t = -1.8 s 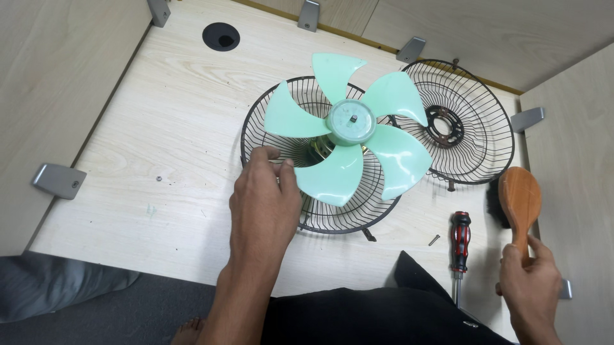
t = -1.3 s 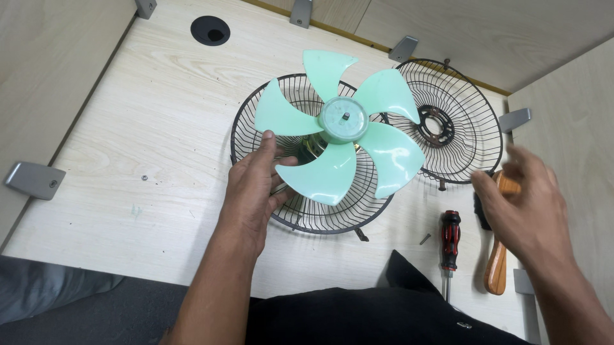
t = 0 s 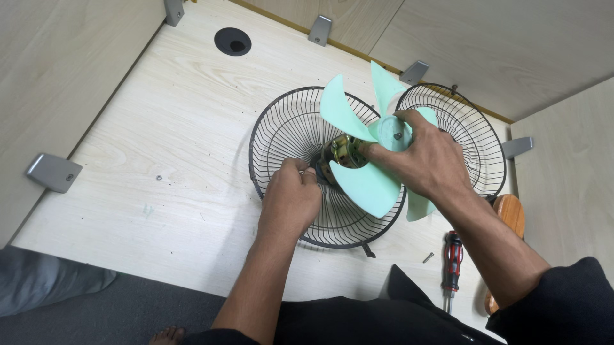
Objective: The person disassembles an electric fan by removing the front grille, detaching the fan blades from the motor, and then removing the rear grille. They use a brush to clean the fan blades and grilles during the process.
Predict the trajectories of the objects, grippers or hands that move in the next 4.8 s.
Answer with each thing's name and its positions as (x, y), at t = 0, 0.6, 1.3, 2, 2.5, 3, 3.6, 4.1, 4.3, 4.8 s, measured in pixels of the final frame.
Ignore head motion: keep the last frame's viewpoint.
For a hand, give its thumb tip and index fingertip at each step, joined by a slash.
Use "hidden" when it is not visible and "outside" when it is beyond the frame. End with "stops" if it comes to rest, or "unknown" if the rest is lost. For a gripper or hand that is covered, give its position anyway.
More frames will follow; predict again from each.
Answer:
green fan blades with motor: (384, 140) (388, 141) (389, 144) (405, 145) (447, 133) (546, 143) (520, 158) (491, 151) (487, 147) (486, 151)
black wire grille with blue cap: (325, 169) (330, 166) (329, 168) (327, 168) (332, 168) (334, 167) (338, 166) (329, 93) (312, 74) (307, 79)
left hand: (310, 171)/(302, 167) (335, 191)/(314, 175) (340, 188)/(320, 170) (333, 193)/(318, 163) (324, 195)/(318, 170) (370, 245)/(349, 193) (318, 236)/(336, 211) (320, 186)/(347, 159) (330, 159)/(334, 136) (323, 133)/(325, 115)
right hand: (372, 150)/(400, 121) (372, 155)/(407, 120) (372, 157)/(409, 126) (395, 158)/(427, 125) (440, 147)/(479, 118) (525, 148)/(557, 137) (503, 160)/(545, 150) (474, 156)/(519, 142) (464, 156)/(511, 137) (461, 159)/(509, 135)

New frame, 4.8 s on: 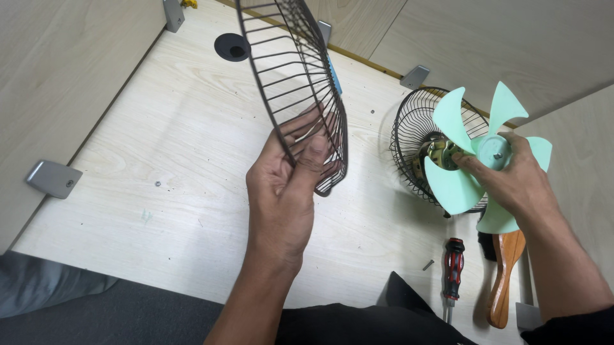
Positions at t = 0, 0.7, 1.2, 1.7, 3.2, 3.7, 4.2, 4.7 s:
wooden brush with black bristles: (508, 253) (508, 253) (508, 253) (508, 253) (373, 166) (375, 178) (392, 193) (365, 203)
green fan blades with motor: (485, 155) (476, 168) (470, 168) stops
black wire grille with blue cap: (305, 84) (301, 153) (300, 161) (304, 165) (297, 165) (291, 163) stops
left hand: (321, 138)/(324, 119) (267, 190)/(270, 181) (270, 199)/(267, 222) (287, 213)/(267, 248) (328, 212)/(288, 156) (313, 213)/(279, 154) (311, 214)/(279, 153) (307, 219)/(278, 153)
right hand: (459, 163)/(507, 140) (440, 183)/(491, 146) (564, 207)/(601, 207) (484, 275)/(502, 290) (385, 193)/(389, 168) (387, 210)/(391, 184) (400, 231)/(403, 196) (390, 242)/(378, 210)

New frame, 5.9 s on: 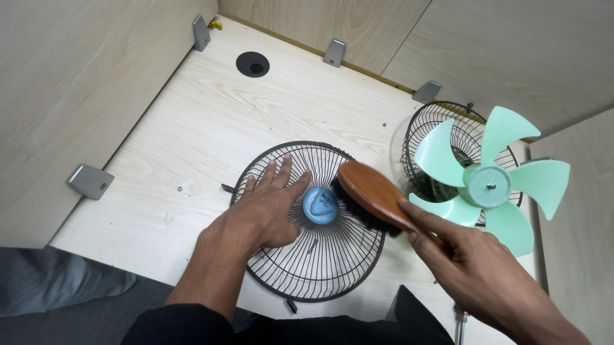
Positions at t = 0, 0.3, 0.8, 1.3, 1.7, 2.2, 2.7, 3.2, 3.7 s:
wooden brush with black bristles: (387, 206) (350, 159) (398, 213) (333, 147) (366, 181) (361, 162) (393, 208) (377, 169) (398, 200)
black wire grille with blue cap: (312, 218) (307, 215) (292, 198) stops
left hand: (288, 233)/(305, 175) (349, 232)/(291, 176) (322, 224)/(299, 157) (304, 225)/(311, 170) (304, 224)/(314, 169) (314, 223)/(315, 170) stops
right hand: (414, 236)/(413, 213) (369, 186)/(373, 166) (428, 237)/(426, 216) (354, 170)/(352, 147) (383, 209)/(387, 190) (384, 190)/(385, 169) (422, 229)/(416, 207) (396, 197)/(399, 178) (423, 225)/(424, 204)

